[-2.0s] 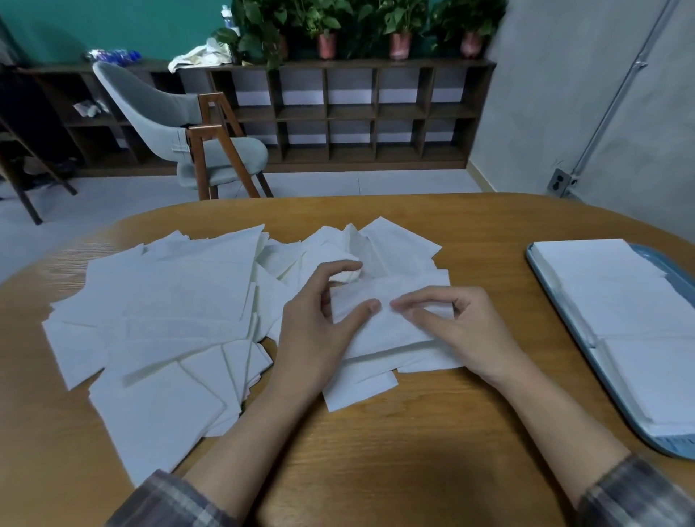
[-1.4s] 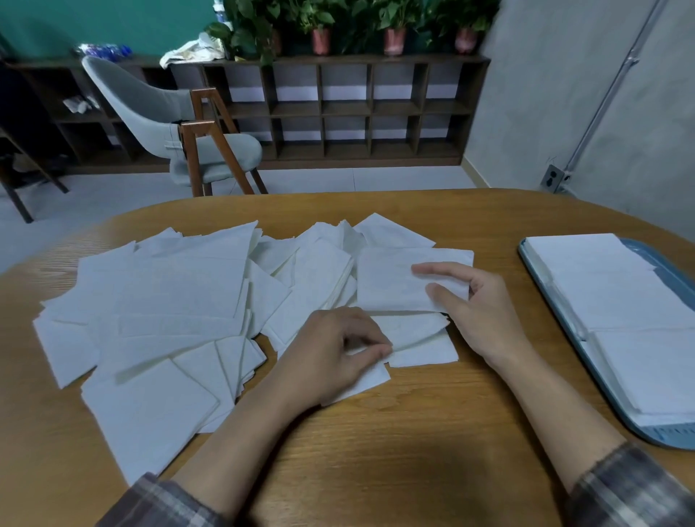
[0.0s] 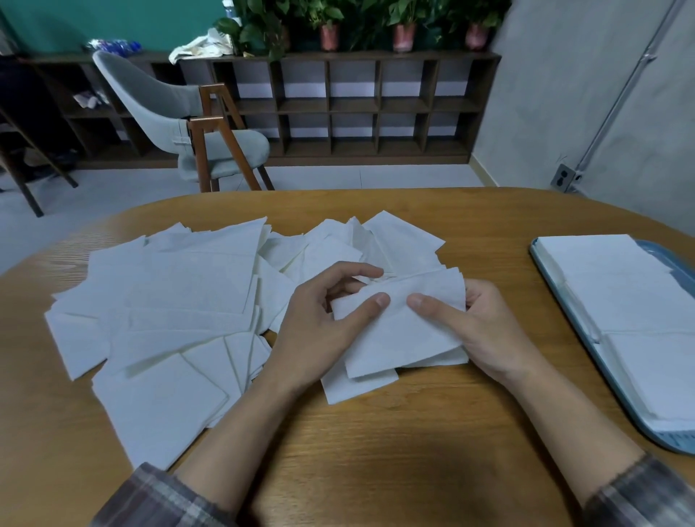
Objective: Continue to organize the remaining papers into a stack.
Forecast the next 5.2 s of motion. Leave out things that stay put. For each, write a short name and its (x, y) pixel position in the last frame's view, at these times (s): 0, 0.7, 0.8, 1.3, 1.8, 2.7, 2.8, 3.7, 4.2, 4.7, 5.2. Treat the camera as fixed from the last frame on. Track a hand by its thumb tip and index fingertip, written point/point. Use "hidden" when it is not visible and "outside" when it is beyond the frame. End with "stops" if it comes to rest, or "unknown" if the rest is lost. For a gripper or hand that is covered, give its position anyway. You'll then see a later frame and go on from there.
stack of white paper napkins: (404, 310) (417, 283) (419, 284) (410, 284) (413, 267) (413, 270) (411, 279) (403, 307) (407, 313) (422, 282) (422, 277)
white paper napkin: hidden (415, 342) (419, 342) (415, 344) (402, 311) (404, 325) (411, 331) (405, 310) (408, 314) hidden hidden
white paper napkin: hidden hidden hidden hidden (435, 363) (435, 363) (435, 363) (435, 363) (435, 363) (435, 363) (425, 314)
left hand: (382, 295)/(381, 276) (408, 344)/(403, 321) (415, 366)/(406, 347) (391, 332)/(397, 332) (368, 294)/(375, 308) (337, 301)/(378, 305) (344, 296)/(386, 313) (375, 287)/(367, 268) (365, 283)/(361, 286) (420, 377)/(419, 355) (387, 305)/(389, 305)
right hand: (417, 299)/(406, 296) (438, 284)/(425, 275) (439, 286)/(425, 273) (441, 287)/(415, 274) (470, 257)/(413, 272) (479, 256)/(423, 273) (467, 252)/(416, 278) (420, 296)/(410, 292) (418, 294)/(419, 262) (447, 278)/(429, 264) (415, 303)/(404, 293)

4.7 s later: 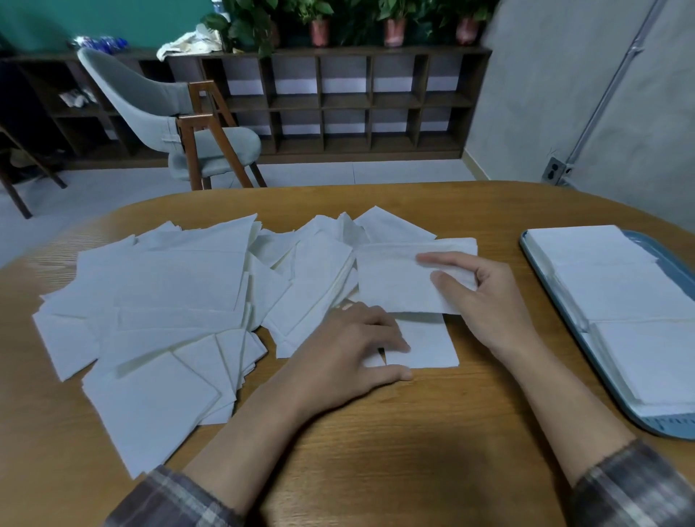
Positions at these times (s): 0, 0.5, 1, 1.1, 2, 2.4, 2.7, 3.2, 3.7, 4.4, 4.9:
stack of white paper napkins: (413, 276) (411, 270) (443, 295) (429, 315) (382, 299) (402, 289) (399, 285) (415, 289) (434, 305) (391, 317) (405, 280)
white paper napkin: (424, 342) (410, 305) (383, 290) (371, 295) hidden hidden hidden hidden hidden hidden hidden
white paper napkin: (371, 360) (371, 360) (371, 360) (371, 360) (371, 360) (358, 359) (351, 340) (370, 319) (384, 285) (387, 319) hidden
left hand: (411, 370)/(410, 348) (378, 299)/(379, 298) (356, 281)/(355, 272) (348, 277)/(345, 264) (367, 292)/(355, 253) (387, 382)/(367, 349) (372, 344)/(369, 345) (376, 286)/(380, 283) (356, 287)/(350, 264) (369, 301)/(368, 272) (381, 343)/(369, 316)
right hand: (436, 271)/(419, 258) (404, 296)/(394, 286) (429, 267)/(418, 264) (420, 280)/(408, 270) (401, 299)/(395, 282) (427, 290)/(409, 280) (426, 286)/(406, 275) (389, 319)/(388, 298) (416, 284)/(403, 262) (401, 299)/(404, 248) (426, 279)/(408, 271)

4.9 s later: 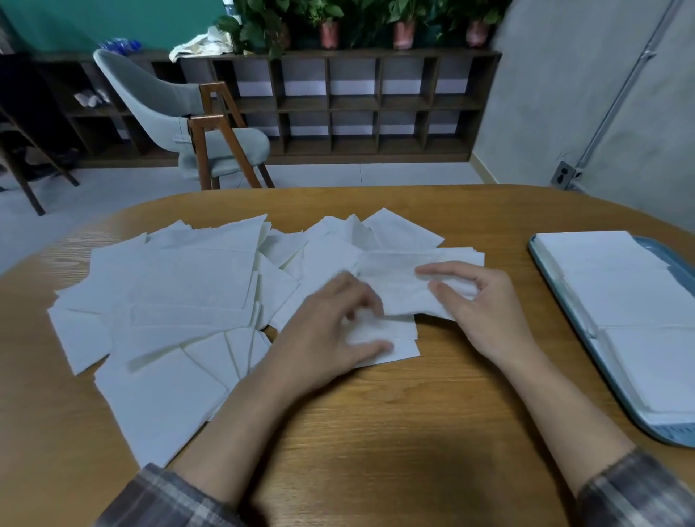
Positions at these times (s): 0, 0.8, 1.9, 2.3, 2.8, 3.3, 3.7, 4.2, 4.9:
stack of white paper napkins: (413, 283) (413, 282) (398, 295) (413, 285) (417, 278) (393, 311) (397, 317) (408, 309) (436, 287)
white paper napkin: hidden hidden (387, 337) (394, 328) (392, 328) (390, 322) (397, 321) hidden hidden
left hand: (388, 345)/(377, 317) (383, 304)/(383, 294) (372, 294)/(357, 250) (381, 331)/(383, 333) (377, 294)/(380, 294) (376, 294)/(366, 267) (379, 295)/(370, 269) (355, 290)/(346, 263) (342, 293)/(341, 297)
right hand: (434, 282)/(416, 273) (405, 299)/(398, 299) (418, 295)/(403, 286) (436, 284)/(417, 271) (406, 296)/(396, 298) (401, 308)/(397, 280) (408, 301)/(410, 245) (433, 301)/(414, 300) (463, 277)/(444, 279)

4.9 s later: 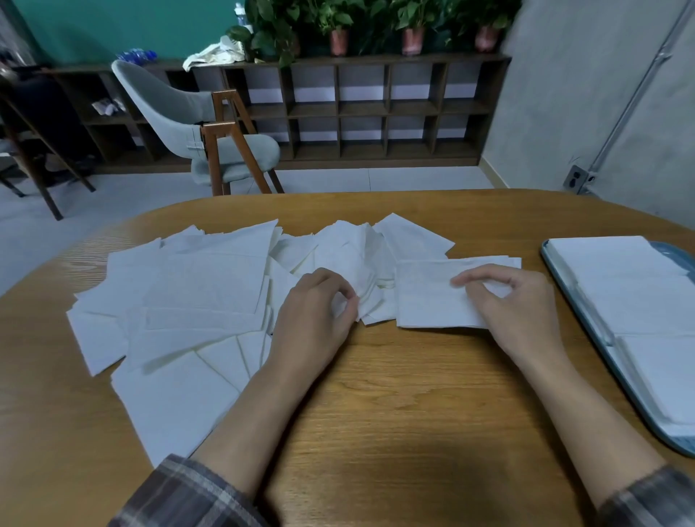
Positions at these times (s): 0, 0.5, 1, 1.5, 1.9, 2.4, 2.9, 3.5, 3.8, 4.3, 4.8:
stack of white paper napkins: (447, 292) (471, 267) (453, 266) (396, 316) (392, 321) (405, 300) (417, 292) (416, 293) (414, 303) (389, 327) (408, 305)
white paper napkin: (345, 299) (405, 344) (386, 353) (390, 327) (392, 324) hidden hidden hidden hidden hidden hidden
white paper napkin: hidden hidden hidden (382, 376) (382, 376) (382, 376) (408, 351) (421, 358) (398, 332) (388, 325) hidden
left hand: (353, 298)/(352, 301) (414, 360)/(404, 356) (380, 324)/(380, 322) (381, 299)/(373, 285) (383, 293)/(373, 277) (386, 306)/(368, 266) (412, 371)/(409, 369) (420, 367)/(423, 373) (387, 306)/(393, 308) (382, 297)/(371, 270) (388, 291)/(370, 255)
right hand: (474, 283)/(455, 284) (503, 270)/(481, 258) (481, 276)/(461, 259) (413, 305)/(403, 296) (407, 306)/(409, 255) (425, 301)/(411, 288) (439, 294)/(424, 278) (438, 292)/(422, 278) (411, 306)/(401, 304) (405, 315)/(404, 258) (426, 294)/(445, 231)

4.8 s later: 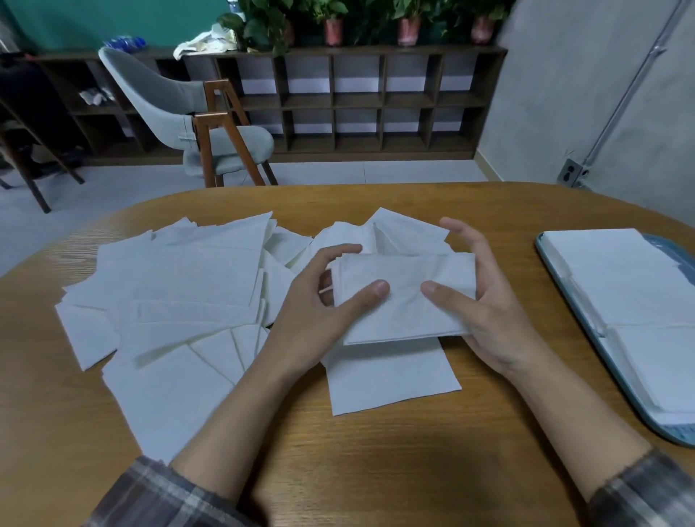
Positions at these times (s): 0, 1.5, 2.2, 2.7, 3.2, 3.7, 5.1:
stack of white paper napkins: (404, 297) (401, 287) (403, 307) (404, 292) (444, 270) (451, 254) (470, 245)
white paper napkin: (392, 374) (401, 341) hidden hidden hidden hidden hidden
white paper napkin: hidden hidden hidden hidden (354, 287) (391, 332) (388, 311)
left hand: (384, 283)/(365, 247) (383, 313)/(383, 296) (379, 285)/(362, 251) (379, 311)/(361, 266) (381, 331)/(375, 331) (378, 321)/(372, 320) (388, 325)/(385, 267)
right hand: (422, 286)/(442, 222) (415, 297)/(406, 276) (416, 292)/(437, 216) (426, 292)/(411, 275) (467, 274)/(450, 251) (474, 262)/(466, 238) (488, 254)/(482, 228)

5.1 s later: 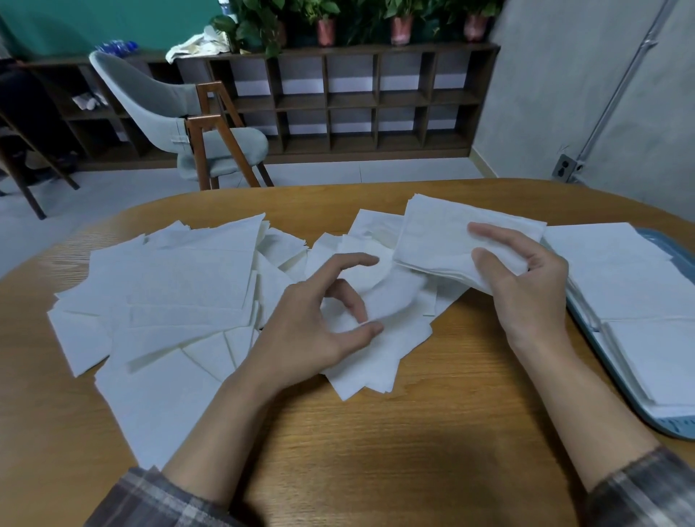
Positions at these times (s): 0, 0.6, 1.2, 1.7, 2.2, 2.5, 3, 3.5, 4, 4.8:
stack of white paper napkins: (462, 242) (438, 251) (391, 310) (389, 299) (423, 269) (433, 260) (432, 259) (429, 259) (394, 285) (396, 290)
white paper napkin: (380, 310) (384, 347) (381, 324) (389, 301) hidden hidden hidden hidden hidden hidden
white paper napkin: hidden hidden (371, 371) (371, 371) (371, 371) (371, 371) (383, 328) (366, 309) (382, 294) (392, 292)
left hand: (380, 324)/(376, 266) (367, 319)/(366, 316) (371, 296)/(369, 285) (365, 272)/(359, 253) (385, 341)/(368, 292) (381, 329)/(375, 319) (379, 323)/(375, 321) (335, 273)/(340, 278) (340, 265)/(344, 274) (369, 277)/(339, 245)
right hand: (480, 251)/(473, 225) (457, 258)/(450, 227) (391, 306)/(379, 283) (414, 276)/(440, 209) (444, 273)/(429, 250) (455, 266)/(440, 242) (453, 265)/(438, 241) (445, 256)/(429, 248) (417, 269)/(399, 276) (414, 278)/(427, 219)

